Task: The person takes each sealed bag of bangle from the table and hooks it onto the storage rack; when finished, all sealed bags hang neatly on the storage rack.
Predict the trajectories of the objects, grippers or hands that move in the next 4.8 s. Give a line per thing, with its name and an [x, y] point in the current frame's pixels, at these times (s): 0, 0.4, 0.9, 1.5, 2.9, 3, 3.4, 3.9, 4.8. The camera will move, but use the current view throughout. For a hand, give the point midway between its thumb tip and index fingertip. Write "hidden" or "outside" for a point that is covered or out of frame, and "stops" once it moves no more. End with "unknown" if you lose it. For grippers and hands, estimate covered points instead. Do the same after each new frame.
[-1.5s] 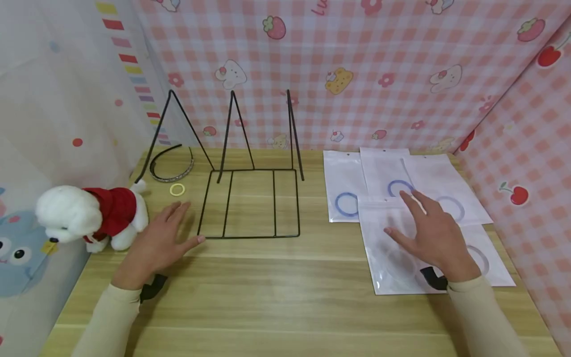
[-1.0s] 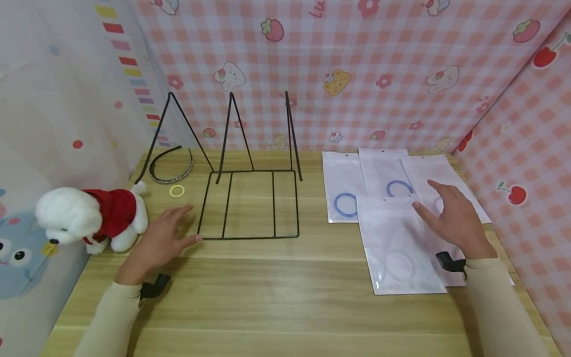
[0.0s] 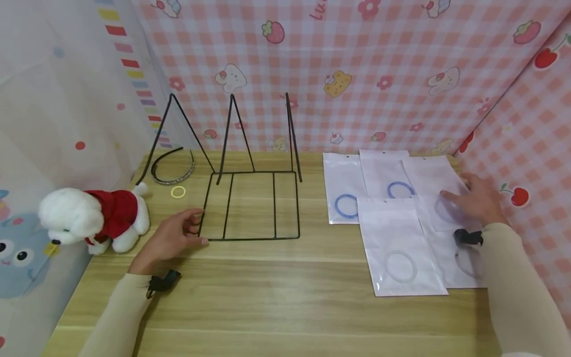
sealed bag with lavender bangle: [439, 190] [438, 194] [441, 191] [436, 186] [363, 199] [360, 204] [340, 229] [303, 239] [233, 226]
right hand: [444, 182] [444, 182] [452, 177] [455, 170] [392, 192] [388, 197] [367, 220] [332, 227] [263, 218]

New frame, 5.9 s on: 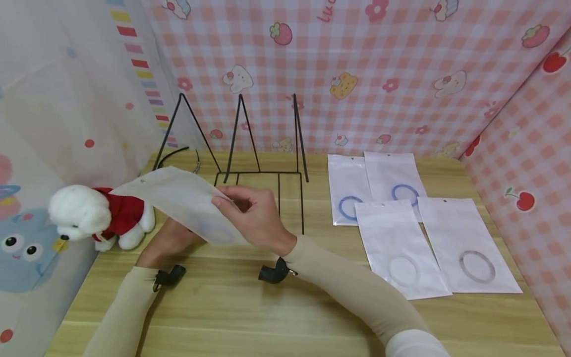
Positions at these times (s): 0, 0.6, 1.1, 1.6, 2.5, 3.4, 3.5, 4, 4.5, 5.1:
sealed bag with lavender bangle: [186, 202] [192, 196] [196, 167] [199, 144] stops
right hand: [216, 198] [220, 190] [223, 166] [227, 147] [238, 166] [327, 193] [341, 195] [411, 199] [460, 213] [464, 233]

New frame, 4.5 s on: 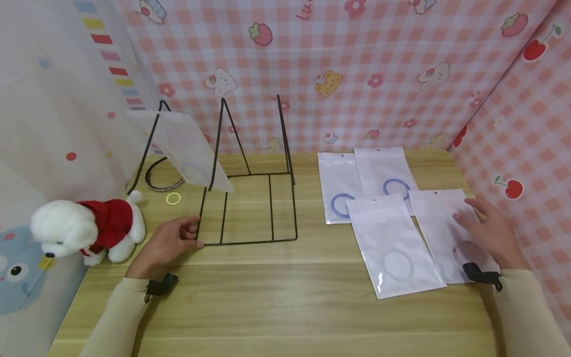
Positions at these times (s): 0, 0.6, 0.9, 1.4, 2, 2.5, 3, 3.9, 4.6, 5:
sealed bag with gray-brown bangle: [453, 235] [451, 241] [455, 242] [454, 244] [466, 231] [465, 229] [466, 228] [435, 205] [365, 218] [328, 227]
right hand: [451, 205] [455, 225] [460, 226] [464, 226] [480, 217] [479, 210] [483, 209] [458, 194] [398, 203] [363, 210]

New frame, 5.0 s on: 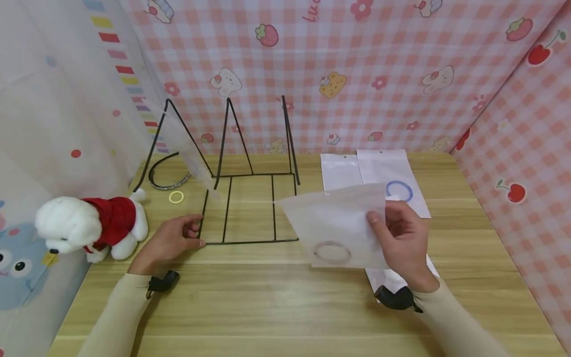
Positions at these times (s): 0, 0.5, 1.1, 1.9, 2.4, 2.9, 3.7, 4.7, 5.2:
sealed bag with gray-brown bangle: [339, 225] [293, 228] [253, 226] [239, 219] [239, 208] [237, 183] [240, 165] [249, 168] [249, 168]
right hand: [367, 211] [324, 210] [285, 209] [268, 203] [270, 194] [268, 169] [266, 157] [287, 174] [325, 186]

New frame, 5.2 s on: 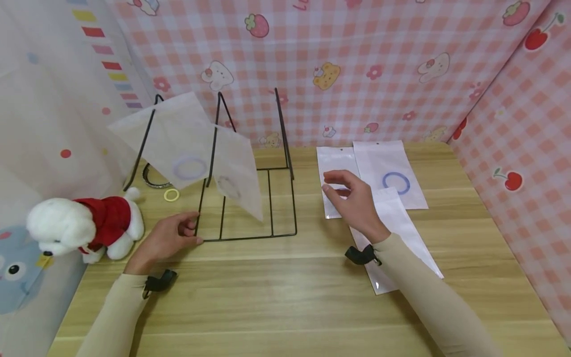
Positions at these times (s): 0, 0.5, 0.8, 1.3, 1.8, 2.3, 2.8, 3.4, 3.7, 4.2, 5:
sealed bag with white bangle: [401, 230] [401, 230] [401, 230] [401, 230] [387, 244] [383, 244] [381, 237] [364, 236] [359, 239] [351, 247] [325, 238]
right hand: [320, 181] [355, 194] [373, 200] [396, 208] [394, 218] [388, 224] [390, 220] [376, 220] [371, 219] [362, 213] [340, 206]

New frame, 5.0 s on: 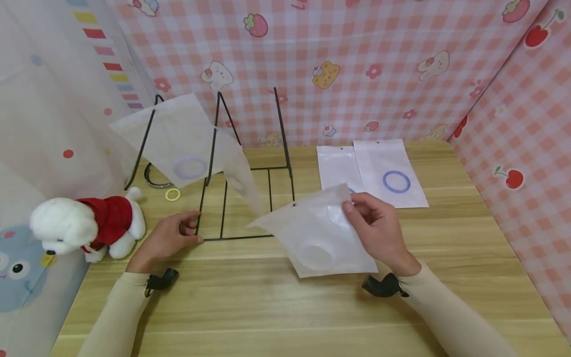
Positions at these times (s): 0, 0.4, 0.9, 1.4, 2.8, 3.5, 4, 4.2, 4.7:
sealed bag with white bangle: [317, 233] [312, 227] [309, 221] [310, 218] [301, 189] [295, 173] [288, 153] [286, 151] [286, 148]
right hand: [340, 205] [334, 195] [332, 192] [338, 195] [326, 166] [321, 158] [315, 141] [314, 142] [328, 154]

